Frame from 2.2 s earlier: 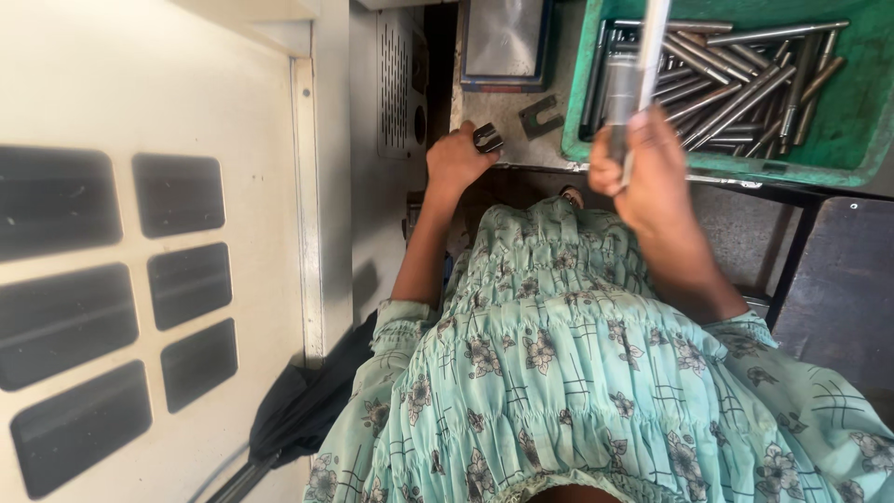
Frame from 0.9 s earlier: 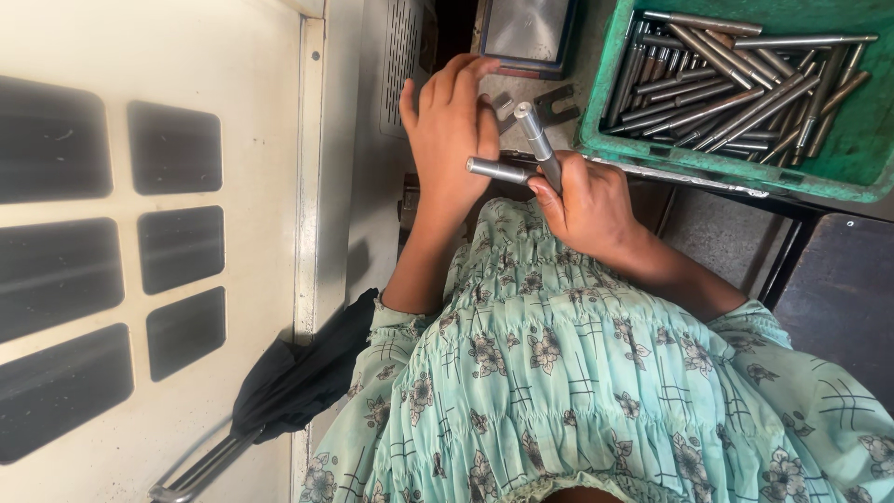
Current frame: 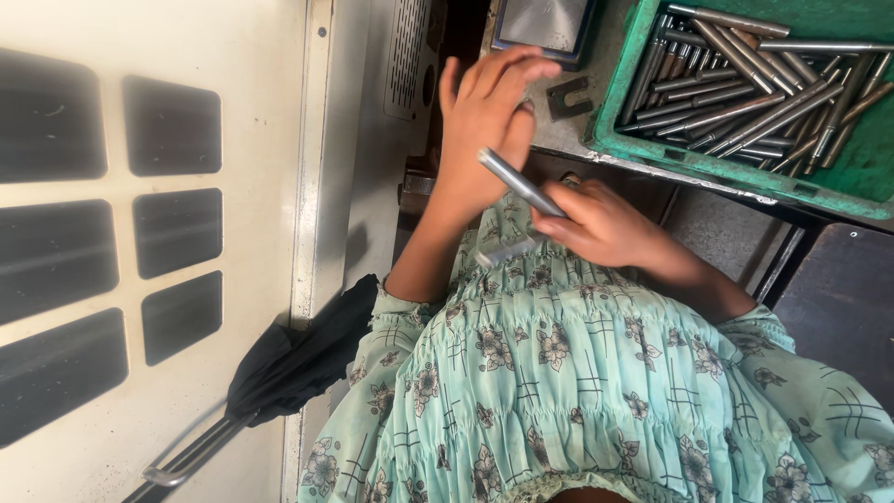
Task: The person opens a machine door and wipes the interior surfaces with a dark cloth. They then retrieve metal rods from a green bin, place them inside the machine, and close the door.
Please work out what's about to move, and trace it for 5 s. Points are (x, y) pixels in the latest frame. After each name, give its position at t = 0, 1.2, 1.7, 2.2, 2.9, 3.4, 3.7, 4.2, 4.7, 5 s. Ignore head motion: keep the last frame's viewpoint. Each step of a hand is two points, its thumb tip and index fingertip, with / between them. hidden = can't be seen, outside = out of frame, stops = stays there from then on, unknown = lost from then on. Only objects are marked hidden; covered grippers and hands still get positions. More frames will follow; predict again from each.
pair of steel rods: (522, 207) (754, 120) (827, 106) (685, 98) (592, 133) (565, 152) (556, 141) (551, 167) (565, 174) (554, 178)
dark U-shaped gauge: (570, 98) (570, 98) (564, 97) (533, 133) (542, 128) (548, 164) (551, 170) (549, 184) (556, 202) (549, 192)
left hand: (518, 113)/(545, 68) (556, 109)/(554, 72) (555, 157)/(555, 101) (536, 150)/(527, 130) (498, 90)/(537, 59) (599, 196)/(564, 133) (601, 199)/(559, 131) (600, 208)/(550, 142) (600, 249)/(556, 113) (611, 214)/(498, 95)
right hand: (541, 233)/(549, 225) (730, 165)/(701, 153) (762, 152)/(805, 86) (655, 128)/(646, 101) (555, 165)/(556, 133) (568, 168)/(589, 151) (564, 166)/(578, 159) (555, 181)/(570, 168) (575, 191)/(560, 165) (561, 178)/(578, 163)

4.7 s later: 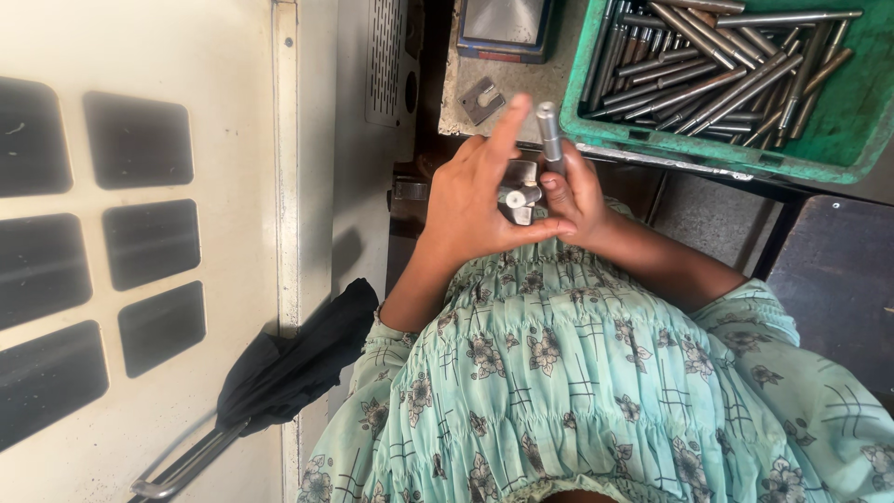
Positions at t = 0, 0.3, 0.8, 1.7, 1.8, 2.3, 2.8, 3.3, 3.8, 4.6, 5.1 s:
pair of steel rods: (541, 165) (528, 169) (549, 139) (591, 139) (591, 136) (602, 123) (561, 207) (528, 215) (556, 201) (813, 131) outside
dark U-shaped gauge: (521, 187) (511, 177) (527, 182) (559, 180) (557, 179) (564, 174) (509, 163) (523, 191) (551, 179) (493, 116) hidden
left hand: (575, 235)/(518, 102) (581, 198)/(460, 88) (589, 209)/(497, 91) (600, 212)/(552, 151) (600, 206)/(551, 146) (598, 201)/(554, 143) (547, 210)/(536, 125) (563, 235)/(553, 148) (583, 229)/(580, 154) (521, 134)/(486, 102) (558, 160)/(551, 131)
right hand: (550, 180)/(536, 156) (533, 167)/(550, 152) (553, 146)/(556, 142) (599, 140)/(594, 136) (598, 135)/(595, 134) (617, 124)/(605, 128) (586, 193)/(576, 183) (538, 210)/(543, 197) (569, 200)/(550, 192) (801, 118)/(748, 141) outside

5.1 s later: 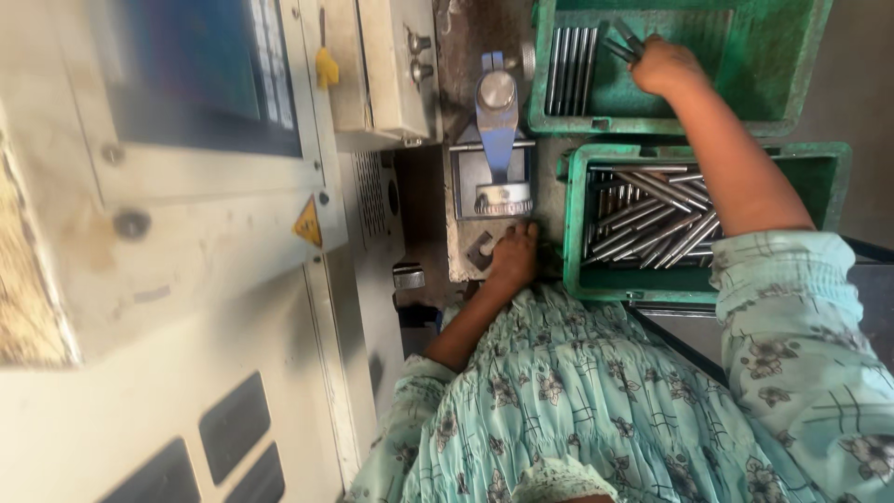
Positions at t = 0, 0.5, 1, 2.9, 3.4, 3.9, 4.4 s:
pair of steel rods: (626, 45) (618, 66) (611, 64) hidden hidden hidden hidden
cream sliding machine door with windows: (196, 440) (196, 440) (196, 440) (196, 440) (291, 441) (284, 449) (302, 461)
left hand: (547, 252)/(535, 228) (539, 252)/(541, 227) (541, 258)/(530, 221) (515, 395)/(485, 395) (527, 466)/(504, 471) (486, 478)/(459, 473) outside
right hand: (623, 65)/(646, 49) (612, 77)/(611, 81) (601, 79)/(607, 92) (423, 220)/(419, 214) (271, 484)/(258, 474) (251, 498)/(251, 489) outside

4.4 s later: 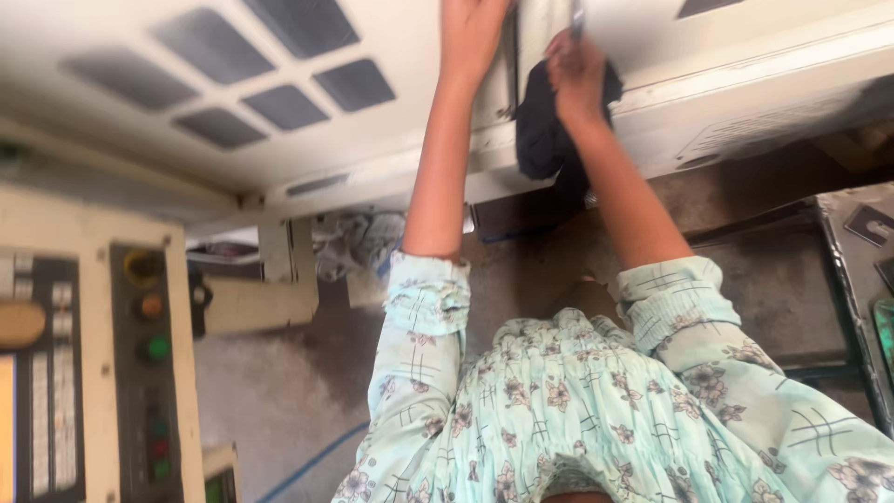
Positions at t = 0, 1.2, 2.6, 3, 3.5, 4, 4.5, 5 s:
cream sliding machine door with windows: (712, 31) outside outside outside outside outside stops
cream sliding machine door with windows: (293, 77) (271, 41) (247, 81) (243, 92) (250, 88) (257, 84) (250, 84) (241, 83)
dark cloth: (552, 129) (561, 150) (557, 150) (556, 152) (569, 152) (591, 145) stops
left hand: outside (514, 66)/(511, 57) (453, 99)/(451, 88) (448, 97)/(444, 87) (457, 100)/(451, 81) (459, 100)/(446, 74) (454, 104)/(440, 75) (444, 108)/(429, 85)
right hand: (560, 23)/(548, 42) (581, 129)/(558, 127) (583, 128)/(564, 129) (577, 131)/(560, 130) (626, 125)/(602, 126) (671, 111)/(659, 88) (667, 113)/(648, 103) (657, 118)/(641, 109)

